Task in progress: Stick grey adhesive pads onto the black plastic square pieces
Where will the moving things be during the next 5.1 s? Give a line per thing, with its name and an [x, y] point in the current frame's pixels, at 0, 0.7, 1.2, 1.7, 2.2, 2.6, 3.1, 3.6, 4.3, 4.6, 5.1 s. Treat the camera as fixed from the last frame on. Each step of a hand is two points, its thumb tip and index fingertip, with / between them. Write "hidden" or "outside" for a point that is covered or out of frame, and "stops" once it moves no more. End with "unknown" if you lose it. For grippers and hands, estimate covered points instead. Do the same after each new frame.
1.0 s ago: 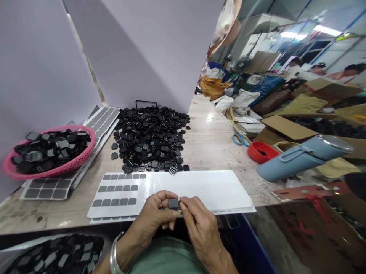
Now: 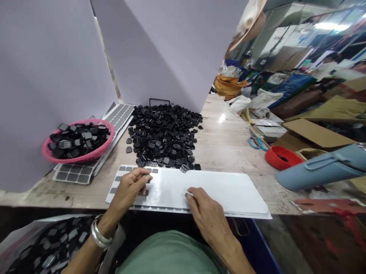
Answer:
black plastic square piece: hidden hidden hidden hidden [166, 186] [173, 193] [183, 203] [185, 205] [186, 204] [186, 204] [183, 203]
grey adhesive pad: [145, 193] [154, 206] [164, 218] [172, 216] [179, 210] [183, 232] [189, 202] [187, 204] [186, 203] [186, 203] [183, 202]
left hand: [151, 174]/[150, 173] [151, 178]/[151, 177] [104, 225]/[105, 228] [146, 163]/[141, 162] [170, 191]/[167, 181] [190, 218]/[188, 200] [190, 213]/[187, 197] [189, 215]/[187, 199] [191, 214]/[187, 198] [193, 214]/[186, 199] [183, 197]/[182, 196]
right hand: [192, 194]/[187, 193] [149, 193]/[149, 192] [171, 212]/[173, 220] [180, 212]/[178, 219] [186, 207]/[176, 193] [190, 231]/[178, 205] [200, 209]/[194, 197] [197, 210]/[189, 202] [197, 209]/[188, 202] stops

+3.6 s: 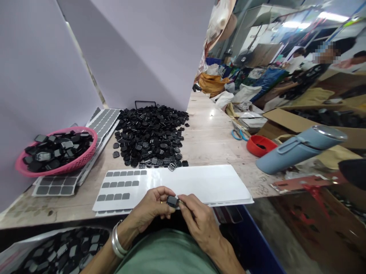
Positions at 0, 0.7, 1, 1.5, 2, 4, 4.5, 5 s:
grey adhesive pad: [144, 173] [144, 173] [144, 173] [144, 173] [144, 173] hidden hidden [168, 218]
left hand: [175, 211]/[174, 196] [177, 209]/[174, 195] [178, 209]/[174, 195] [168, 194]/[168, 193] unknown
right hand: [183, 204]/[175, 198] [183, 203]/[175, 198] [183, 204]/[175, 199] [183, 202]/[176, 198] [159, 173]/[158, 175] unknown

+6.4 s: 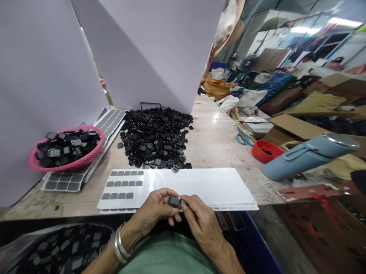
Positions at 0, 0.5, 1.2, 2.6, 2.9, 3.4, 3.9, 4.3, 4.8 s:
grey adhesive pad: [140, 173] [140, 173] hidden [153, 175] [163, 190] [175, 203] [170, 203] [169, 219] [175, 231]
left hand: [181, 211]/[178, 196] [183, 210]/[179, 197] [144, 178]/[145, 177] [121, 203]/[124, 207] [71, 228]/[75, 218] [134, 155]/[134, 156] [139, 152]/[137, 150] [174, 184]/[174, 187] [182, 206]/[183, 194]
right hand: [185, 205]/[177, 197] [185, 204]/[178, 199] [183, 193]/[177, 190] [157, 173]/[162, 179] [167, 187]/[172, 195] [180, 198]/[185, 207] [177, 202]/[172, 195] [178, 221]/[171, 194] [185, 231]/[174, 201]

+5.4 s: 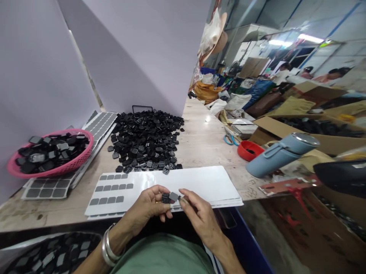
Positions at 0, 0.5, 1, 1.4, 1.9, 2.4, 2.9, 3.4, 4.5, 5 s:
grey adhesive pad: [174, 196] [166, 198] [167, 198] [167, 198] [169, 197] [166, 199] [167, 202] hidden hidden hidden
grey adhesive pad: [130, 186] [130, 186] [130, 186] [130, 186] [130, 186] [130, 186] [130, 186] [130, 186] [130, 195] [140, 209]
left hand: [173, 206]/[170, 194] [171, 204]/[168, 193] [173, 205]/[170, 195] [173, 206]/[170, 195] [172, 206]/[169, 195] [173, 207]/[169, 195] [169, 196]/[169, 198] [123, 179]/[124, 178] [114, 180]/[116, 181] [91, 187]/[93, 182]
right hand: [183, 201]/[178, 191] [177, 202]/[169, 197] [177, 202]/[170, 198] [178, 202]/[171, 197] [179, 201]/[173, 195] [177, 202]/[170, 199] [174, 203]/[167, 201] [167, 191]/[163, 191] [136, 190]/[139, 194] [146, 203]/[147, 209]

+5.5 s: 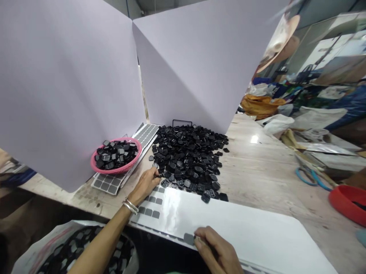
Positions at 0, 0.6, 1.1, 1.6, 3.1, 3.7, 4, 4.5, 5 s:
black plastic square piece: hidden [195, 227] [198, 233] [203, 239] [191, 232] [154, 196] hidden hidden hidden
grey adhesive pad: [189, 239] [193, 252] [206, 243] [204, 238] [192, 231] [154, 195] hidden hidden hidden
grey adhesive pad: [156, 215] [156, 215] [156, 215] [156, 215] [156, 215] [156, 215] [156, 215] [149, 226] [173, 250]
left hand: [158, 178]/[158, 177] [199, 232]/[201, 222] [208, 251]/[205, 230] [212, 255]/[208, 233] [192, 230]/[195, 229] [157, 196]/[158, 194] [157, 196]/[158, 194] [156, 194]/[157, 193] [122, 219]/[121, 217]
right hand: [197, 240]/[195, 245] [203, 252]/[193, 227] [217, 249]/[209, 233] [217, 247]/[207, 236] [210, 240]/[201, 232] [169, 221]/[166, 220] [164, 221]/[161, 221] [158, 225]/[159, 227] [182, 248]/[182, 255]

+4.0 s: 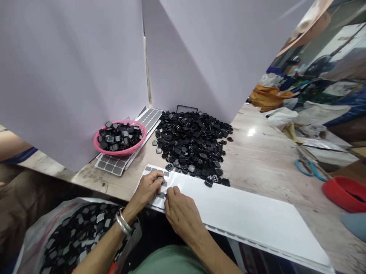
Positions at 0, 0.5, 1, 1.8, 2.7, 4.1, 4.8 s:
black plastic square piece: hidden hidden hidden [189, 185] [200, 209] [197, 211] hidden
grey adhesive pad: [162, 196] [156, 205] [180, 225] [186, 230] [207, 213] [197, 210] hidden
left hand: [163, 179]/[164, 176] [164, 177]/[163, 176] [132, 198]/[130, 196] [190, 182]/[184, 180] [208, 219]/[200, 202] [206, 216]/[198, 207] [124, 216]/[128, 203]
right hand: [170, 201]/[167, 201] [166, 204]/[166, 206] [190, 224]/[189, 229] [199, 229]/[193, 202] [219, 221]/[212, 206] [209, 219]/[200, 217] [187, 194]/[183, 196]

